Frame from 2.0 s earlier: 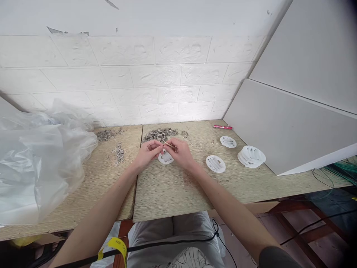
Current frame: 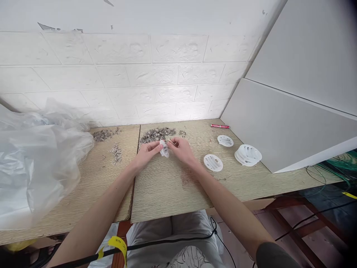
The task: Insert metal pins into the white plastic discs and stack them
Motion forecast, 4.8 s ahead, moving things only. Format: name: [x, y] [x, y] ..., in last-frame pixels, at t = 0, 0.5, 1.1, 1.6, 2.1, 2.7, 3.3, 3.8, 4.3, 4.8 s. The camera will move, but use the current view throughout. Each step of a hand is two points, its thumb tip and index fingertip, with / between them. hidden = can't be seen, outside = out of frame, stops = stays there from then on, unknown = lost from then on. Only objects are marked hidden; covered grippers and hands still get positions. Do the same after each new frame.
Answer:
white plastic disc: [164, 148] [165, 150] [164, 149] [164, 149] [163, 148] [151, 145] [152, 146] [153, 147] [154, 149] [156, 150]
small wooden stick: [172, 142] [171, 144] [172, 142] [172, 144] [171, 143] hidden hidden hidden [167, 150] [165, 152]
left hand: [163, 146]/[168, 143] [165, 147]/[169, 145] [161, 144]/[166, 143] [163, 146]/[167, 144] [162, 144]/[167, 144] [146, 136]/[152, 138] [148, 136]/[155, 140] [150, 136]/[157, 141] [153, 137]/[158, 146] [155, 139]/[161, 150]
right hand: [167, 143]/[172, 148] [168, 144]/[171, 149] [167, 143]/[173, 149] [168, 144]/[175, 149] [166, 142]/[172, 150] [172, 147]/[172, 150] [163, 146]/[162, 147] [164, 148]/[159, 146] [165, 150]/[162, 153] [167, 150]/[162, 153]

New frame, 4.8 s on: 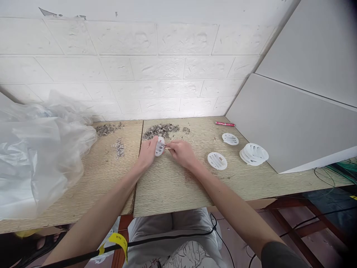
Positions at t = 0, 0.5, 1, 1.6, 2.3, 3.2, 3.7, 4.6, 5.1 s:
left hand: [159, 134]/[164, 146] [161, 137]/[164, 150] [151, 131]/[159, 136] [155, 133]/[161, 142] [157, 136]/[160, 147] [157, 134]/[158, 147] [156, 135]/[159, 145] stops
right hand: [170, 147]/[165, 149] [170, 148]/[166, 150] [166, 143]/[163, 146] [168, 146]/[165, 148] [167, 149]/[163, 150] [164, 146]/[166, 153] [163, 144]/[166, 152] [163, 147]/[166, 155] [164, 148]/[164, 153]

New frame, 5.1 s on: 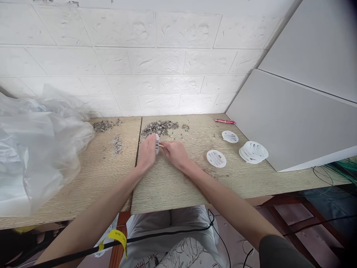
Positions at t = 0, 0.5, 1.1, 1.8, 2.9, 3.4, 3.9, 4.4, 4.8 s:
white plastic disc: [157, 144] [156, 141] [160, 138] [165, 142] [166, 153] [165, 183] [162, 182] [159, 180] [168, 144]
thin metal tool: [164, 146] [167, 142] [171, 139] hidden hidden [173, 148] stops
left hand: [154, 133]/[159, 144] [155, 130]/[155, 143] [158, 129]/[163, 133] [165, 139]/[163, 136] [164, 148]/[165, 148] [166, 176]/[168, 178] [163, 174]/[169, 179] [166, 172]/[170, 177] [170, 139]/[163, 138]
right hand: [163, 145]/[162, 150] [163, 141]/[166, 149] [169, 139]/[171, 144] [166, 137]/[166, 142] [166, 140]/[167, 144] [169, 137]/[176, 142] [167, 138]/[178, 143] [168, 137]/[180, 142] [172, 134]/[177, 142]

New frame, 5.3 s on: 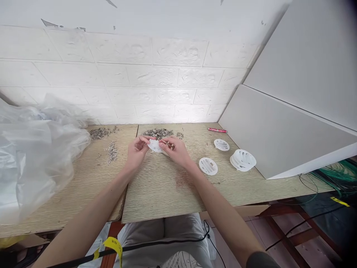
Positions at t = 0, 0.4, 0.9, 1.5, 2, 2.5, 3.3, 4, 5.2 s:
white plastic disc: [156, 146] [157, 146] [154, 144] [158, 144] [157, 143] [191, 132] [223, 143] stops
white plastic disc: [208, 166] [208, 166] [208, 166] [208, 166] [208, 166] [208, 166] [208, 166] [204, 164] [160, 154]
left hand: [154, 143]/[150, 144] [156, 145]/[152, 147] [153, 143]/[154, 140] [156, 142]/[154, 143] [155, 142]/[152, 144] [150, 137]/[153, 140] [154, 143]/[155, 143] [156, 147]/[159, 148] [160, 148]/[157, 150]
right hand: [159, 143]/[158, 143] [160, 144]/[159, 142] [157, 149]/[157, 145] [163, 142]/[163, 140] [154, 152]/[157, 139] [190, 138]/[193, 136] [226, 148]/[225, 147] [204, 172]/[207, 170] [171, 139]/[169, 140]

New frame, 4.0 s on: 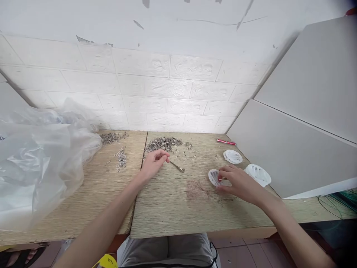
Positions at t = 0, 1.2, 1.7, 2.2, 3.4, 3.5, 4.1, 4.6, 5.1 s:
white plastic disc: [216, 178] [172, 164] [166, 156] [172, 156] [169, 167] [169, 167] [169, 167] [171, 162] [172, 162]
left hand: [167, 157]/[169, 157] [172, 158]/[168, 160] [171, 159]/[167, 147] [175, 160]/[175, 150] [176, 159]/[175, 161] [176, 159]/[175, 161] [178, 161]/[175, 162] [172, 155]/[174, 153] [174, 157]/[174, 152]
right hand: [216, 186]/[219, 184] [182, 149]/[180, 150] [178, 153]/[174, 153] [179, 152]/[176, 152] [170, 161]/[173, 158] [170, 160]/[173, 158] [171, 161]/[173, 160] [175, 155]/[175, 157] [174, 156]/[172, 158]

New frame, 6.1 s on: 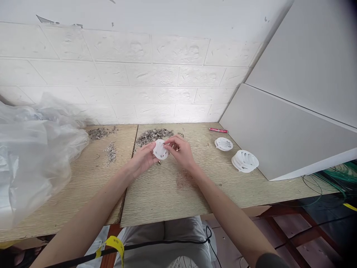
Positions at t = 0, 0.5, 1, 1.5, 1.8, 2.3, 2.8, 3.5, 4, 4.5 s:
small wooden stick: hidden [174, 152] [176, 146] [187, 142] [183, 143] hidden hidden hidden hidden hidden
left hand: [157, 143]/[164, 142] [158, 143]/[164, 142] [152, 140]/[162, 138] [159, 147]/[161, 144] [158, 147]/[163, 145] [162, 149]/[165, 145] stops
right hand: [164, 145]/[165, 145] [167, 144]/[167, 147] [173, 137]/[176, 139] [172, 139]/[169, 137] [169, 141]/[165, 140] [166, 143]/[167, 147] [162, 146]/[164, 149] [161, 147]/[162, 150] [161, 148]/[164, 146] [161, 147]/[163, 146]

